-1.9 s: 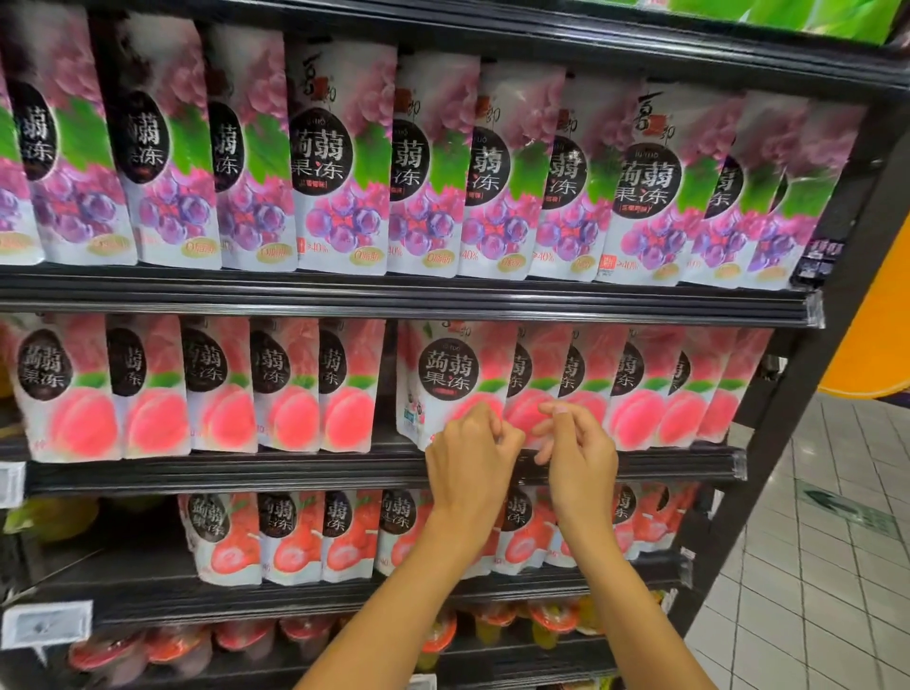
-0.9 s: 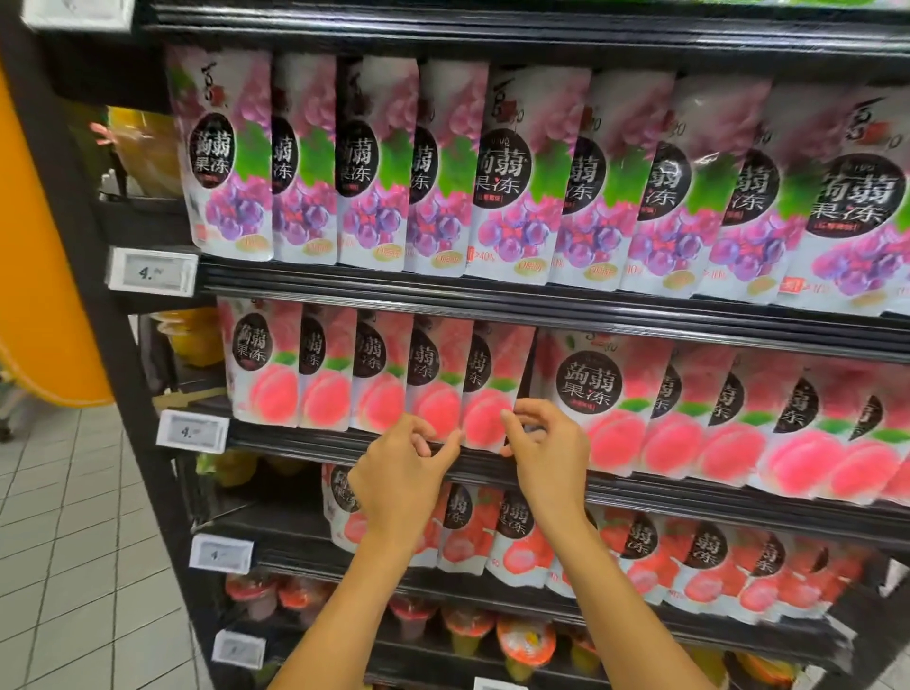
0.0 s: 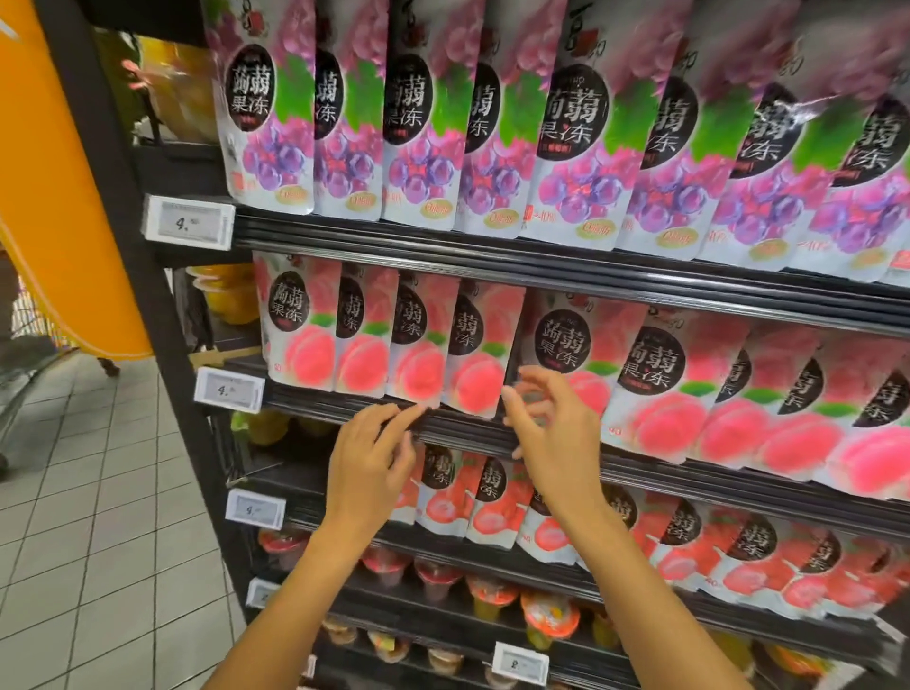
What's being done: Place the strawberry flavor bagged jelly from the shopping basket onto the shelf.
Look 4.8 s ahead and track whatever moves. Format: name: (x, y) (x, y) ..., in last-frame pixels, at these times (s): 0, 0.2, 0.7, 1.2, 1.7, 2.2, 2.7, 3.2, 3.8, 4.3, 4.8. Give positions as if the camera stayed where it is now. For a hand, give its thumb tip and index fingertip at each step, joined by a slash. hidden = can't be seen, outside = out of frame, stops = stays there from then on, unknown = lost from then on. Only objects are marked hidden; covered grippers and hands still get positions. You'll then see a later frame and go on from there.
pink jelly pouch: (299, 320) (299, 320) (299, 320) (299, 320) (299, 320) (299, 320) (299, 320) (299, 320) (298, 321) (329, 329) (322, 326)
pink jelly pouch: (365, 330) (365, 330) (365, 330) (365, 330) (365, 330) (365, 330) (368, 327) (390, 332) (401, 326) stops
pink jelly pouch: (422, 337) (422, 337) (422, 337) (422, 337) (424, 337) (444, 340) stops
pink jelly pouch: (481, 346) (483, 346) (510, 351) stops
left hand: (402, 429)/(412, 402) (383, 450)/(399, 414) (380, 440)/(400, 414) (382, 439)/(400, 412) (382, 437)/(400, 411) (383, 435)/(402, 410) (350, 435)/(374, 414) (304, 409)/(328, 410) (303, 404)/(325, 413) stops
right hand: (506, 387)/(516, 370) (497, 373)/(502, 373) (538, 393)/(554, 383) (443, 381)/(434, 387) (446, 378)/(440, 382) (483, 385)/(483, 385) (376, 347)/(390, 342) (406, 355)/(420, 344) (328, 337)/(338, 336) (354, 351)/(368, 347) (353, 370)/(353, 363)

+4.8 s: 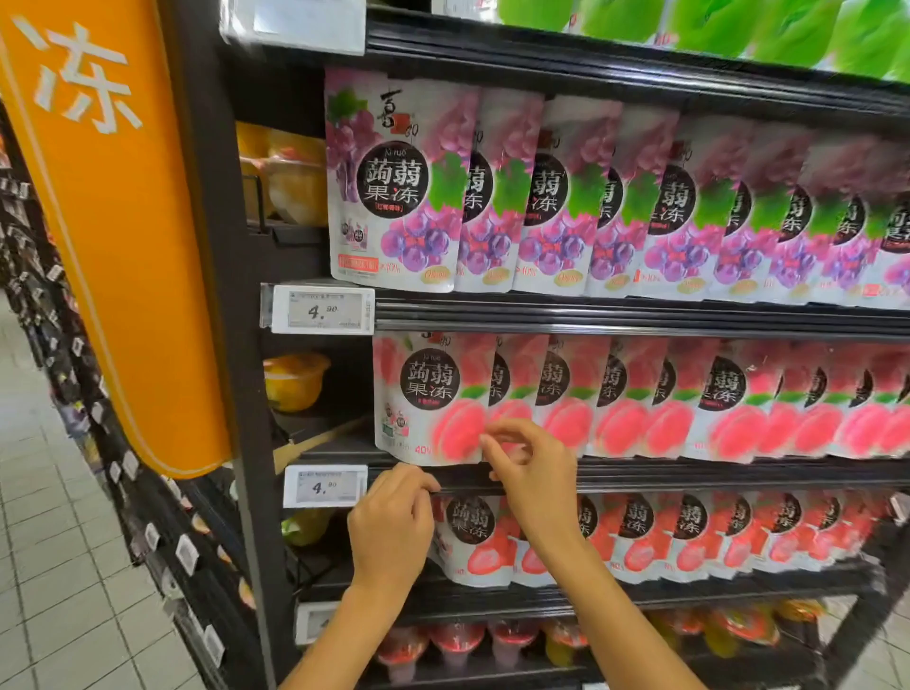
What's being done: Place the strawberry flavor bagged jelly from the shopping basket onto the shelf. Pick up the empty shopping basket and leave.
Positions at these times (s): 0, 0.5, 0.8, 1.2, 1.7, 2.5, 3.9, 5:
left hand: (415, 487)/(434, 492) (420, 496)/(435, 496) (418, 498)/(435, 493) (442, 564)/(451, 542) outside outside unknown
right hand: (479, 435)/(481, 428) (512, 450)/(512, 447) (536, 462)/(536, 460) (599, 530)/(595, 533) outside outside outside outside

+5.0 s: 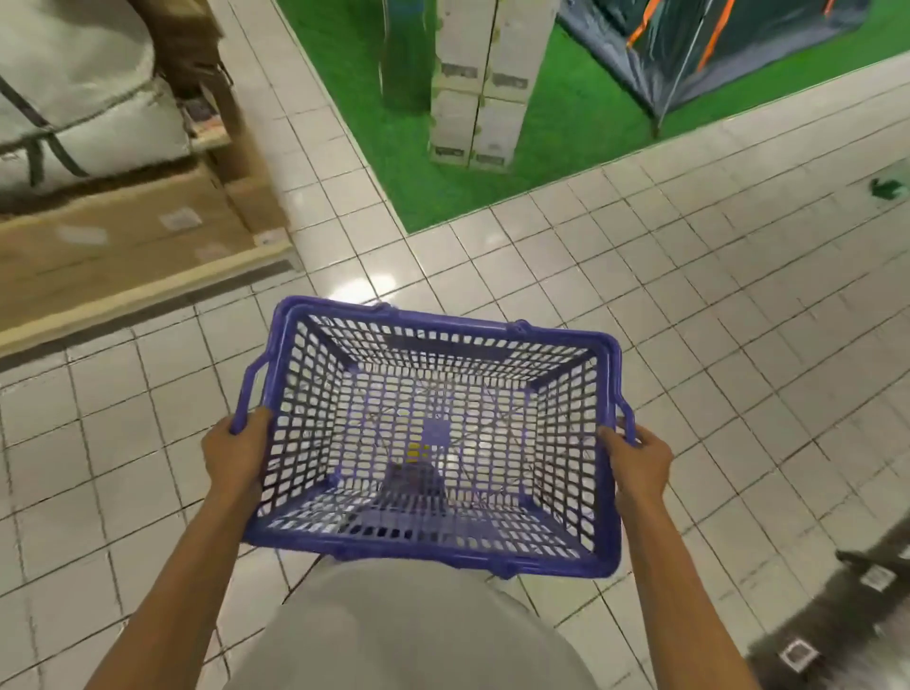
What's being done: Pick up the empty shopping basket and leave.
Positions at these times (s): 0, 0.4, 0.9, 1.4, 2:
purple shopping basket: (437, 434) (423, 201) (404, 27) outside (344, 47)
left hand: (271, 410)/(264, 422) (280, 241)/(280, 253) (279, 109)/(285, 126) (250, 59)/(256, 70) (284, 114)/(284, 128)
right hand: (598, 428)/(607, 424) (571, 230)/(580, 227) (515, 62)/(523, 64) (438, 8)/(443, 3) (420, 70)/(425, 69)

